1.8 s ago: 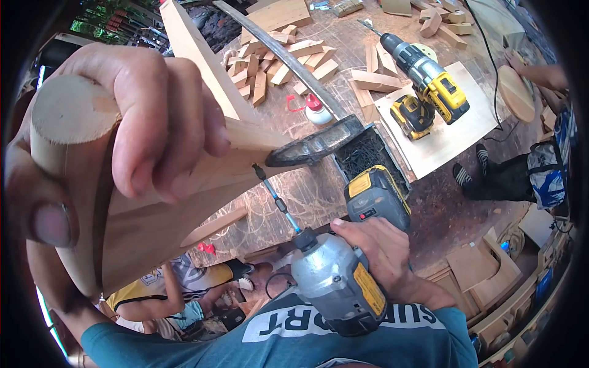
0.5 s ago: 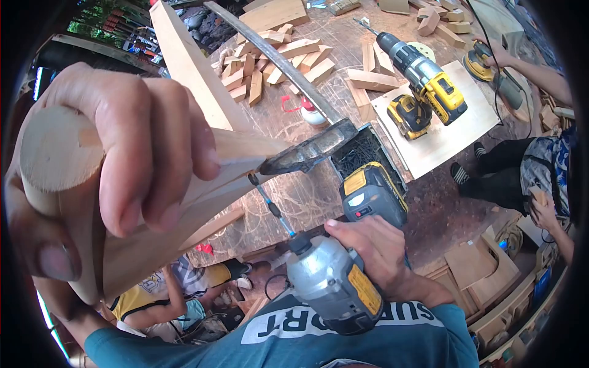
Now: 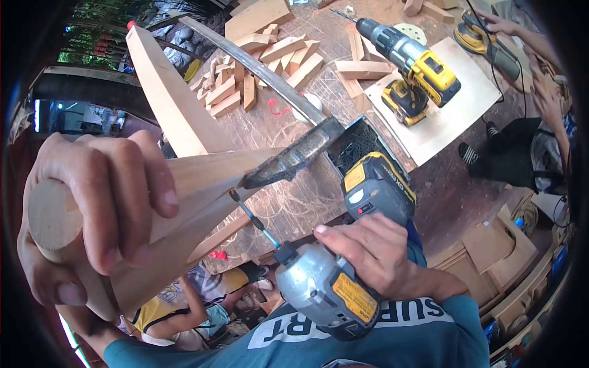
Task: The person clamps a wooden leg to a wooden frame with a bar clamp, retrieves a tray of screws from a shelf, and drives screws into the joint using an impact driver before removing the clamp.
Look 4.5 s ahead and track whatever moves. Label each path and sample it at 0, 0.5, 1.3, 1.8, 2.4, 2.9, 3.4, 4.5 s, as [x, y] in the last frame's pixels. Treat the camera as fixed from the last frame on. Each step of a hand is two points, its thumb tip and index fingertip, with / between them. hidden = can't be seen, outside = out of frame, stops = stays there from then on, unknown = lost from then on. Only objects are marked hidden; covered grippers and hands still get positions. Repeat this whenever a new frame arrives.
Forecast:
wooden frame with attached leg: [184, 202] [180, 203] [188, 207] [247, 285] [264, 297] [272, 295] [276, 268] [187, 223]
grey and black impact driver: [331, 281] [353, 284] [532, 183] [482, 64] [480, 66] [476, 66] [476, 66] [509, 240]
long metal bar clamp with red handle: [253, 66] [253, 66] [253, 65] [274, 86] [282, 97] [279, 96] [269, 84] [276, 86]
left hand: [91, 324]/[96, 271] [100, 328]/[111, 266] [146, 242]/[81, 203] [265, 349]/[193, 357] outside outside outside/[250, 348] [98, 74]/[120, 78]
right hand: [334, 259]/[322, 227] [339, 266]/[334, 233] [512, 175]/[523, 152] [471, 66]/[471, 49] [470, 81]/[475, 68] [491, 109]/[499, 97] [491, 129]/[508, 117] [503, 223]/[504, 206]

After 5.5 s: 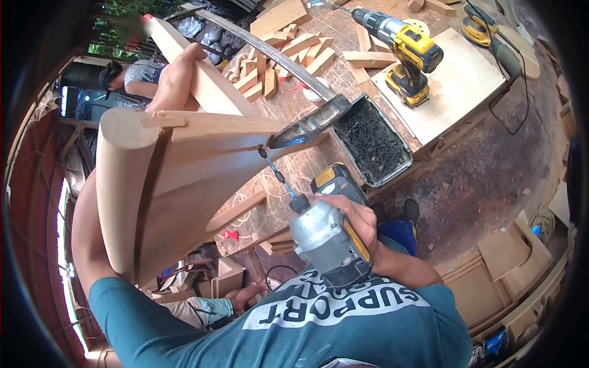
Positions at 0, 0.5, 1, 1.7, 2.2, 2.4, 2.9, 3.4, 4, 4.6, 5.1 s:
wooden frame with attached leg: [198, 166] [211, 182] [220, 192] [227, 197] [187, 158] [197, 125] [210, 126] [235, 184] [199, 237] [227, 276] [214, 264]
grey and black impact driver: [329, 235] [332, 239] [337, 245] [340, 247] [359, 239] [422, 225] [489, 51] [470, 35] outside hidden hidden
long metal bar clamp with red handle: [271, 53] [271, 53] [271, 53] [271, 53] [271, 53] [271, 53] [255, 34] [274, 54] [208, 39] [262, 45] [253, 48]
left hand: [202, 48]/[204, 59] [204, 52]/[208, 63] [202, 52]/[207, 65] [204, 54]/[206, 68] [197, 44]/[201, 63] [233, 10]/[219, 47] [166, 184]/[129, 145] [212, 235]/[184, 235] [211, 279]/[178, 254] [273, 327]/[250, 316] [263, 322]/[234, 315]
right hand: [311, 241]/[322, 196] [317, 235]/[316, 197] [322, 237]/[319, 202] [326, 231]/[320, 193] [344, 227]/[347, 189] [413, 215]/[417, 186] [480, 56]/[482, 40] [463, 45]/[464, 35] unknown

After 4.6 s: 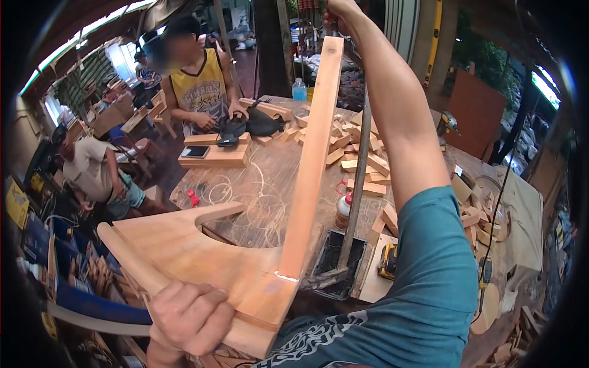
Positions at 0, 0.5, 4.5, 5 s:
right hand: [321, 1]/[317, 6] outside/[325, 0] unknown

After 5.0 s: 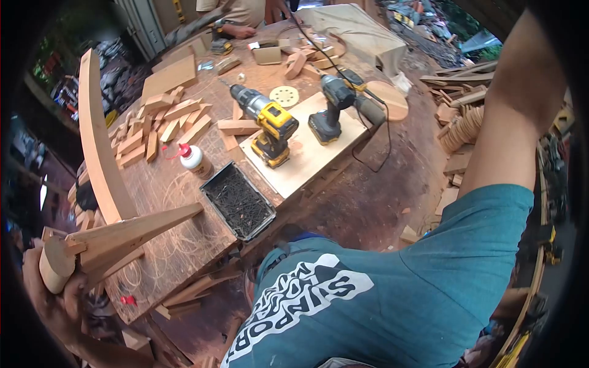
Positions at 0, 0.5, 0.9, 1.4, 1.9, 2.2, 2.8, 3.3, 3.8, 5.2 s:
wooden frame with attached leg: hidden [108, 232] [107, 223] [103, 221] [94, 201] [88, 197] [86, 190] [85, 179] [76, 188] [86, 182]
long metal bar clamp with red handle: hidden [483, 96] [446, 96] [428, 112] [340, 112] [329, 115] [322, 114] [339, 119] [320, 102] [320, 102]

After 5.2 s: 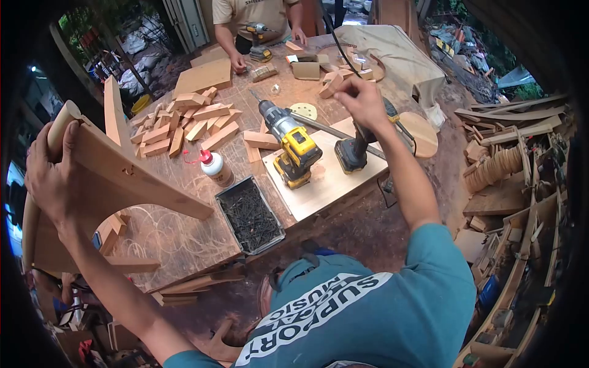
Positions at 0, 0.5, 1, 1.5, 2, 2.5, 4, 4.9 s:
wooden frame with attached leg: [101, 179] [107, 178] [104, 178] [102, 172] [94, 181] [88, 190] [88, 191] [83, 198]
grey and black impact driver: [359, 143] [359, 143] [359, 143] [359, 143] [365, 136] [397, 212] [189, 250] [185, 246]
left hand: [70, 124]/[50, 123] [71, 128]/[52, 127] [71, 130]/[52, 127] [70, 123]/[53, 121] [71, 124]/[52, 122] [73, 126]/[55, 121] [78, 128]/[60, 115] [78, 133]/[55, 128]
right hand: [339, 93]/[342, 90] [338, 84]/[337, 83] [340, 84]/[339, 87] [381, 130]/[374, 118] [355, 134]/[359, 126] [391, 204]/[402, 184] [186, 260]/[185, 237] [192, 257]/[188, 232]

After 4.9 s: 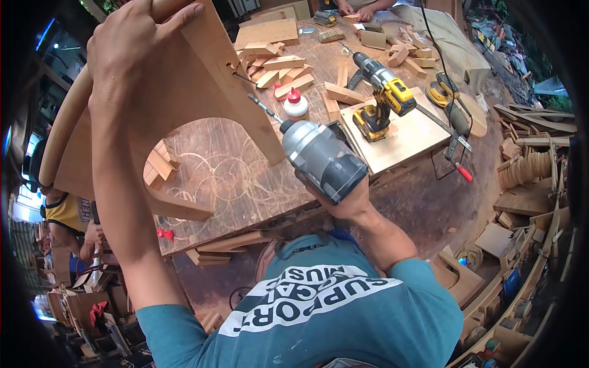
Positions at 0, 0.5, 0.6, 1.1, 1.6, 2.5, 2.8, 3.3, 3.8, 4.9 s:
wooden frame with attached leg: [175, 92] [171, 101] [168, 101] [166, 102] [165, 105] [165, 111] [164, 112] [166, 110] [167, 103] [166, 110]
grey and black impact driver: [322, 158] [274, 197] [262, 194] [248, 173] [243, 180] [243, 180] [243, 180] [243, 180] [248, 172] [328, 168]
left hand: [206, 6]/[159, 1] [200, 7]/[150, 10] [194, 9]/[146, 12] [194, 9]/[144, 15] [194, 8]/[145, 11] [190, 11]/[142, 10] [193, 13]/[144, 13] [193, 13]/[142, 15] [201, 10]/[153, 10] [197, 10]/[145, 17]
right hand: [308, 181]/[314, 149] [269, 210]/[268, 177] [257, 206]/[254, 177] [252, 190]/[250, 170] [259, 98]/[252, 77] [232, 91]/[243, 87] [237, 90]/[248, 91] [258, 89]/[262, 82] [245, 187]/[244, 165] [311, 188]/[309, 174]

